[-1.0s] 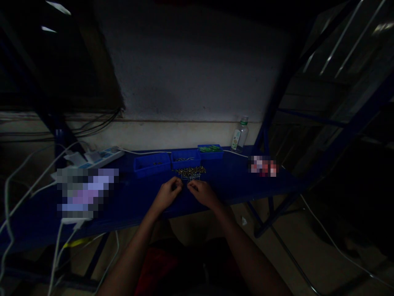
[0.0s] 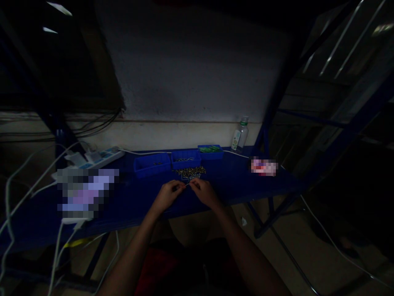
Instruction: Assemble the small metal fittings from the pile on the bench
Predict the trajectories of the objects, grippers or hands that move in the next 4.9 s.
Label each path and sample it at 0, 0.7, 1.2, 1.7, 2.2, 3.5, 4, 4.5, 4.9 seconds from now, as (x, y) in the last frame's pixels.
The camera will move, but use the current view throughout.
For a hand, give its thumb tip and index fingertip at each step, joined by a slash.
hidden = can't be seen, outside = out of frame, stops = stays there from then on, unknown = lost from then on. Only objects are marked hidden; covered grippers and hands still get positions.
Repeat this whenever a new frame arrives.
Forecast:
small metal fitting: (187, 185) (186, 184) (186, 188) (185, 187) (186, 188) (187, 187) (177, 178) hidden hidden
left hand: (185, 187)/(186, 187) (184, 186)/(185, 186) (186, 190)/(187, 191) (186, 190)/(188, 191) (184, 187)/(186, 188) (186, 190)/(188, 190) (177, 179)/(178, 180) (177, 160)/(173, 160) (183, 179)/(184, 175)
right hand: (192, 184)/(189, 184) (189, 188)/(188, 188) (187, 192)/(185, 188) (187, 190)/(186, 189) (188, 190)/(187, 191) (190, 187)/(187, 183) stops

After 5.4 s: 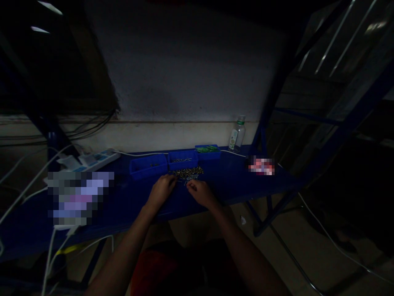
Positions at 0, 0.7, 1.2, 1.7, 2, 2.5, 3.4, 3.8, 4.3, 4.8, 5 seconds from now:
left hand: (177, 181)/(178, 181) (179, 188)/(181, 188) (181, 188)/(182, 190) (178, 188)/(180, 188) (181, 189)/(184, 189) stops

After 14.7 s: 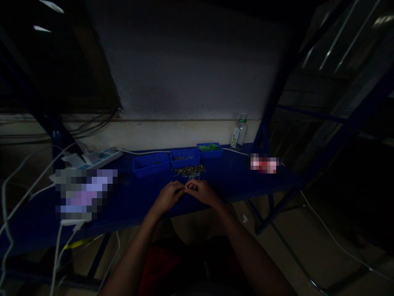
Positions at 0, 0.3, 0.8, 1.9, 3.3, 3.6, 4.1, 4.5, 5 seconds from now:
right hand: (186, 191)/(185, 188) (187, 187)/(186, 187) (189, 186)/(188, 185) (189, 187)/(187, 187) (191, 183)/(188, 183) (190, 184)/(188, 183) (188, 187)/(187, 186) (186, 190)/(186, 190) (188, 185)/(186, 183)

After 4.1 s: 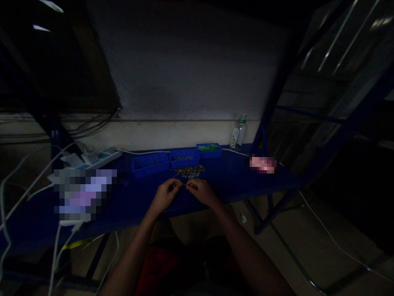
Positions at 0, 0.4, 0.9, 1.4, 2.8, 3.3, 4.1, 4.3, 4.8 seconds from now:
left hand: (181, 185)/(183, 186) (184, 188)/(186, 188) (183, 186)/(186, 186) (184, 187)/(185, 187) (177, 164)/(176, 161) (174, 176)/(174, 178) (181, 187)/(184, 187) (183, 187)/(185, 185) (185, 187)/(185, 188)

